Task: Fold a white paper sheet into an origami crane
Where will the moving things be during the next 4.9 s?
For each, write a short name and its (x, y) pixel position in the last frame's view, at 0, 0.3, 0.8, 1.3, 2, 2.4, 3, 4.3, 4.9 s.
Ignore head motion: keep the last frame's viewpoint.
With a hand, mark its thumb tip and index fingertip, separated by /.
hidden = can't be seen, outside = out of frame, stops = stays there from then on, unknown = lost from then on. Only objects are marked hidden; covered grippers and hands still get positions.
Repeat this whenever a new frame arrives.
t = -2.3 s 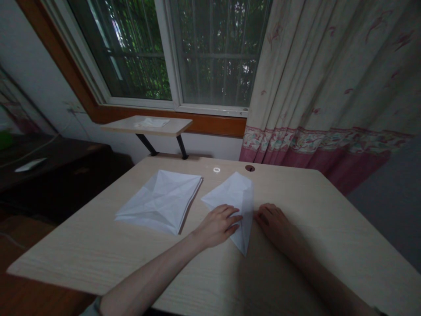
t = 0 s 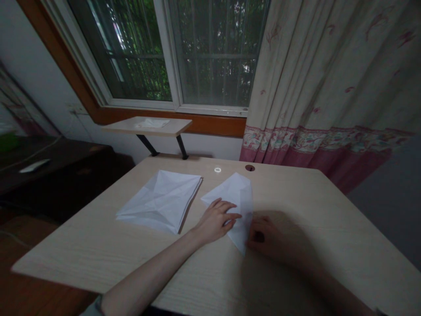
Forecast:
left hand: (234, 221)/(242, 219) (233, 221)/(242, 218) (233, 221)/(242, 219) (232, 221)/(242, 219) (231, 221)/(242, 219) (233, 221)/(242, 218) (235, 221)/(240, 217) (237, 223)/(236, 214) (228, 210)/(235, 198)
right hand: (253, 239)/(254, 242) (252, 247)/(255, 249) (250, 249)/(253, 251) (258, 218)/(252, 220) (258, 218)/(252, 221) (258, 217)/(253, 219) (263, 222)/(249, 213) (259, 217)/(256, 219) (258, 216)/(253, 212)

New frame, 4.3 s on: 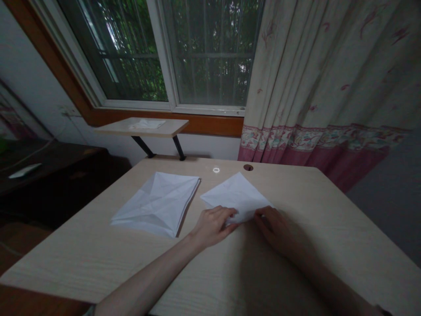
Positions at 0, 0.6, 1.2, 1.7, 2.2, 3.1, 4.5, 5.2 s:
white origami paper sheet: (237, 198) (239, 197) (239, 197) (239, 197) (238, 199) (243, 198) (247, 203) (247, 203)
left hand: (237, 224)/(236, 215) (226, 211)/(234, 199) (238, 228)/(247, 220) (242, 232)/(248, 215) (244, 237)/(248, 218) (236, 222)/(241, 213) (230, 218)/(236, 215) (227, 213)/(230, 212)
right hand: (258, 217)/(256, 219) (257, 216)/(252, 212) (258, 217)/(252, 210) (257, 218)/(250, 208) (255, 220)/(246, 208) (257, 220)/(250, 214) (250, 225)/(242, 218) (251, 226)/(242, 217)

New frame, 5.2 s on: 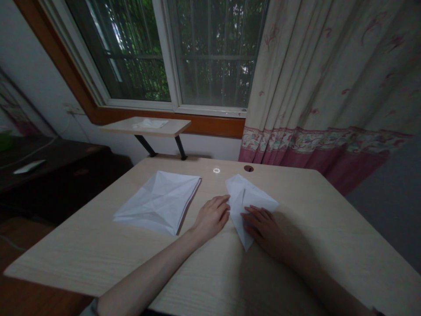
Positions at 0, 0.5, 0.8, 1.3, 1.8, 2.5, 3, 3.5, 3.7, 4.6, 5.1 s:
left hand: (227, 212)/(230, 212) (227, 212)/(227, 211) (228, 213)/(227, 211) (229, 216)/(227, 212) (235, 229)/(228, 226) (241, 247)/(228, 237) (243, 255)/(229, 242) (244, 257)/(231, 239) (243, 241)/(232, 233) (238, 224)/(235, 226) (240, 230)/(245, 225)

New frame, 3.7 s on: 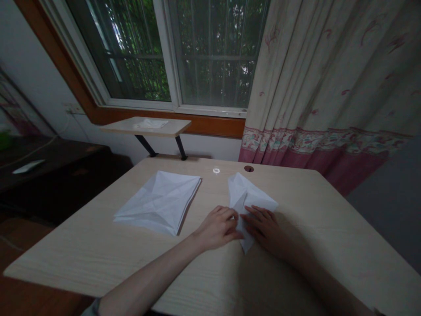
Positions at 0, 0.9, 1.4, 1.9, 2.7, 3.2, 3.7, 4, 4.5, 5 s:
white origami paper sheet: (248, 203) (247, 203) (246, 203) (242, 203) (241, 201) (240, 201) (239, 201) (239, 201) (239, 198) (240, 196)
left hand: (244, 241)/(232, 234) (238, 224)/(235, 226) (240, 230)/(245, 226) (241, 233)/(234, 230) (237, 220)/(235, 217) (241, 232)/(233, 208) (242, 233)/(233, 207) (239, 231)/(234, 209) (234, 220)/(235, 217) (233, 215)/(234, 215)
right hand: (251, 227)/(241, 217) (252, 224)/(243, 216) (252, 224)/(244, 215) (253, 223)/(245, 214) (254, 221)/(247, 210) (252, 227)/(245, 212) (251, 229)/(246, 211) (256, 229)/(246, 212) (258, 226)/(249, 216) (262, 213)/(262, 201)

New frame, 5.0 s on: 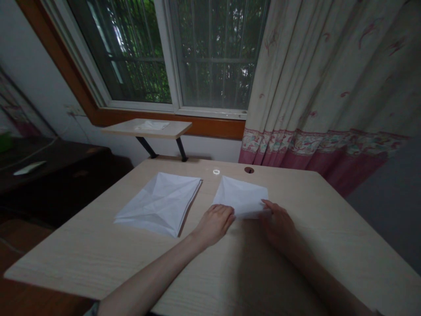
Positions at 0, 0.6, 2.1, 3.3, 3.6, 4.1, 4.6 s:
white origami paper sheet: (241, 197) (243, 202) (240, 205) (234, 204) stops
left hand: (234, 217)/(234, 216) (235, 223)/(239, 212) (236, 221)/(235, 209) (236, 227)/(243, 219) stops
right hand: (263, 215)/(262, 202) (263, 212)/(271, 201) (253, 226)/(244, 224) (257, 221)/(248, 217) (259, 218)/(255, 216) (259, 215)/(259, 217) (258, 215)/(258, 220)

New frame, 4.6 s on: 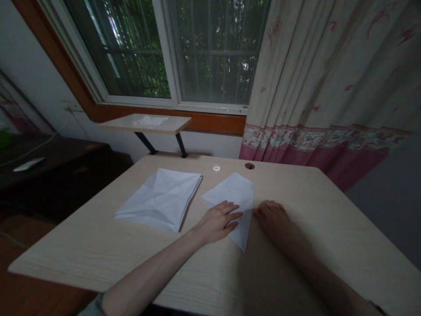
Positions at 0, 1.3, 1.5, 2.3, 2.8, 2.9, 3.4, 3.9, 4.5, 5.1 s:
right hand: (259, 210)/(258, 215) (253, 220)/(254, 226) (253, 224)/(253, 230) (248, 245)/(252, 247) unknown

